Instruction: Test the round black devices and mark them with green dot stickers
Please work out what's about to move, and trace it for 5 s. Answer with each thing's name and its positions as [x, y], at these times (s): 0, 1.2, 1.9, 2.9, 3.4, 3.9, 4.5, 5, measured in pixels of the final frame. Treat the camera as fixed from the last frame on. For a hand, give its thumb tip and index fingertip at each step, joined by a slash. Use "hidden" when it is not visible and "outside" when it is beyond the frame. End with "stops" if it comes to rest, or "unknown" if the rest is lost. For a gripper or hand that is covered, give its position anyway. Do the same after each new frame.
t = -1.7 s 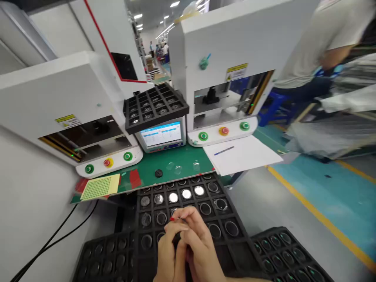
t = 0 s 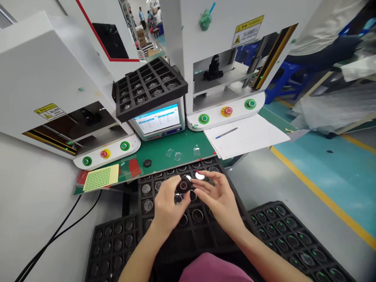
round black device: [184, 185] [174, 234] [177, 234] [175, 216] [181, 220] [189, 229] [193, 231] [196, 232]
small red tape piece: hidden [185, 239] [184, 238] [171, 210] hidden hidden hidden [190, 222]
left hand: [185, 189]/[181, 178] [188, 252]/[178, 220] [188, 249]/[178, 219] [166, 216]/[183, 209] [182, 221]/[191, 222] [191, 226]/[198, 222] [196, 228]/[205, 221] [187, 222]/[198, 228]
right hand: [195, 188]/[206, 178] [183, 237]/[195, 223] [182, 239]/[195, 223] [195, 209]/[192, 201] [185, 216]/[177, 210] [189, 218]/[185, 225] [195, 216]/[191, 229] [202, 210]/[189, 203]

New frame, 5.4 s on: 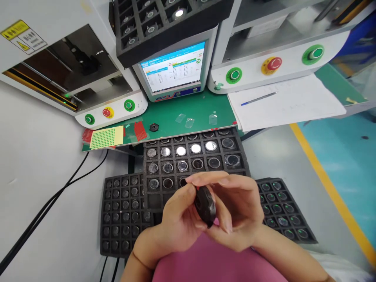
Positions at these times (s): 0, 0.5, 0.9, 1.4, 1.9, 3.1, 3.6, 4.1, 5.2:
round black device: [154, 127] [154, 127] [154, 127] [154, 127] [152, 127] [164, 118] [164, 118] [164, 118] [105, 93]
round black device: [205, 205] [197, 207] [187, 194] [212, 154] [219, 153] [197, 112] [197, 112] [197, 112] [197, 105]
round black device: hidden hidden hidden hidden [95, 74] [95, 74] [104, 88] [113, 102] [154, 126]
round black device: hidden [258, 13] [258, 13] [258, 13] [258, 13] [258, 13] [264, 7] [267, 24] hidden
left hand: [194, 181]/[219, 221] [187, 182]/[204, 213] [177, 170]/[192, 189] [168, 137]/[165, 128] [156, 127]/[153, 125] [137, 102]/[136, 100] unknown
right hand: [200, 220]/[225, 185] [205, 230]/[222, 182] [187, 216]/[204, 171] [206, 152]/[224, 138] [213, 155]/[230, 143] [208, 93]/[209, 89] outside/[256, 2] [250, 33]/[252, 31] [192, 106]/[191, 101]

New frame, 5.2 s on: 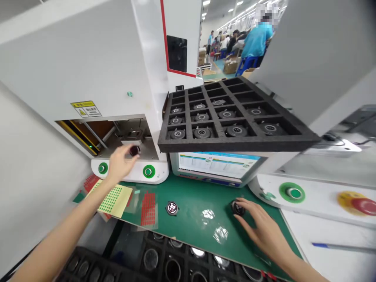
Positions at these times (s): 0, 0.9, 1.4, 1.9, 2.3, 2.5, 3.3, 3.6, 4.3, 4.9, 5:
round black device: [135, 150] hidden hidden hidden [127, 132] [127, 132] hidden hidden hidden hidden hidden
round black device: [238, 208] [338, 140] [335, 136] [331, 131] [334, 133] [334, 133] hidden hidden hidden hidden hidden
right hand: [235, 213]/[233, 204] [331, 140]/[337, 137] [311, 122]/[313, 118] [307, 131]/[314, 124] [203, 179]/[206, 175] [200, 179]/[203, 174] unknown

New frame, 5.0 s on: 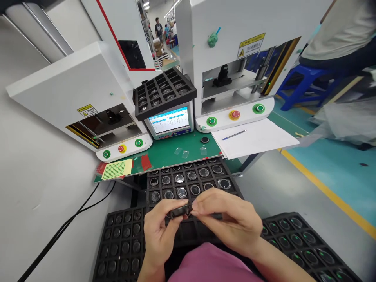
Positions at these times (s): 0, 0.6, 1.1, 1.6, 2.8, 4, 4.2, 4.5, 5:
round black device: [180, 211] [157, 165] [166, 155] [169, 158] stops
round black device: [204, 140] [204, 140] [200, 138] [186, 181] [190, 195] [158, 186] [158, 189] [162, 185] [171, 181]
clear protective film: [203, 150] [203, 150] [203, 150] [203, 150] [203, 150] [203, 150] [201, 155] [198, 165] [188, 191]
left hand: [181, 214]/[186, 205] [157, 164]/[157, 167] [168, 151]/[168, 153] [188, 176]/[188, 174] [189, 193]/[192, 187] [158, 180]/[159, 184] [160, 184]/[161, 186] [164, 182]/[163, 185] [174, 179]/[174, 181]
right hand: [196, 209]/[198, 218] [204, 145]/[204, 142] [191, 134]/[193, 129] [193, 180]/[197, 162] [200, 190]/[195, 184] [198, 143]/[198, 140] [193, 143]/[193, 140] [198, 143]/[195, 138] [187, 176]/[185, 160]

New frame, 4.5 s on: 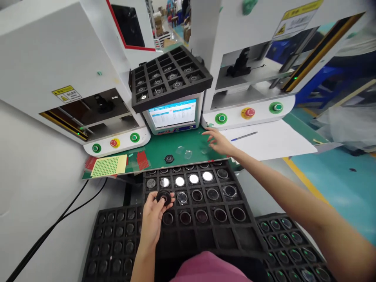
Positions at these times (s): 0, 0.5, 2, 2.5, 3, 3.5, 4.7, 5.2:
round black device: [169, 159] [169, 159] [169, 159] [169, 159] [171, 159] [163, 191] [169, 202] [171, 202]
round black device: [163, 197] [177, 197] [150, 231] [154, 245] stops
clear protective film: [206, 172] [195, 210] hidden hidden hidden hidden hidden hidden
clear protective film: [188, 154] [188, 154] [188, 154] [188, 154] [188, 154] [188, 151] [181, 204] [184, 207]
left hand: [166, 196]/[164, 196] [180, 195]/[179, 195] [155, 228]/[154, 231] [157, 253]/[160, 248] [174, 160]/[173, 155] [171, 184]/[165, 187] [170, 201]/[173, 198] [176, 199]/[176, 196]
right hand: [204, 144]/[201, 137] [201, 197]/[199, 175] [225, 196]/[230, 184] [226, 203]/[229, 193] [238, 187]/[238, 179] [184, 146]/[184, 142] [188, 197]/[192, 179] [191, 200]/[196, 179]

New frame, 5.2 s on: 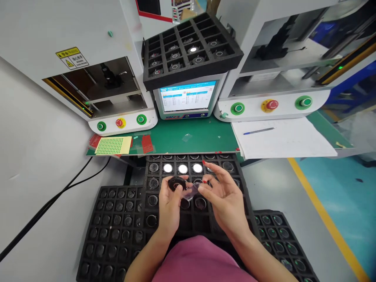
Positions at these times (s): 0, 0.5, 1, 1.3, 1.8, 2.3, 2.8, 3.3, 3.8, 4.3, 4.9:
round black device: [177, 185] [180, 185] [181, 187] [182, 188] [164, 204] [169, 225] [172, 226] [172, 226] [172, 226] [172, 226] hidden
round black device: hidden hidden hidden hidden hidden hidden hidden hidden [141, 211] [127, 207] [163, 208]
clear protective film: [192, 190] [185, 188] [183, 187] [184, 188] hidden hidden hidden hidden hidden hidden hidden
left hand: [183, 183]/[181, 180] [170, 184]/[183, 176] [181, 187]/[185, 178] [181, 187]/[185, 179] [164, 206]/[163, 207] [174, 226]/[174, 230] [171, 231]/[172, 222] [157, 227]/[159, 218] [147, 210]/[145, 206] [120, 206]/[131, 200] [164, 212]/[171, 213]
right hand: [199, 185]/[207, 165] [191, 185]/[202, 167] [190, 188]/[201, 168] [191, 189]/[203, 169] [212, 181]/[223, 172] [218, 197]/[228, 186] [221, 204]/[231, 193] [218, 204]/[227, 194] [207, 197]/[222, 194] [191, 207]/[199, 198] [175, 207]/[178, 187]

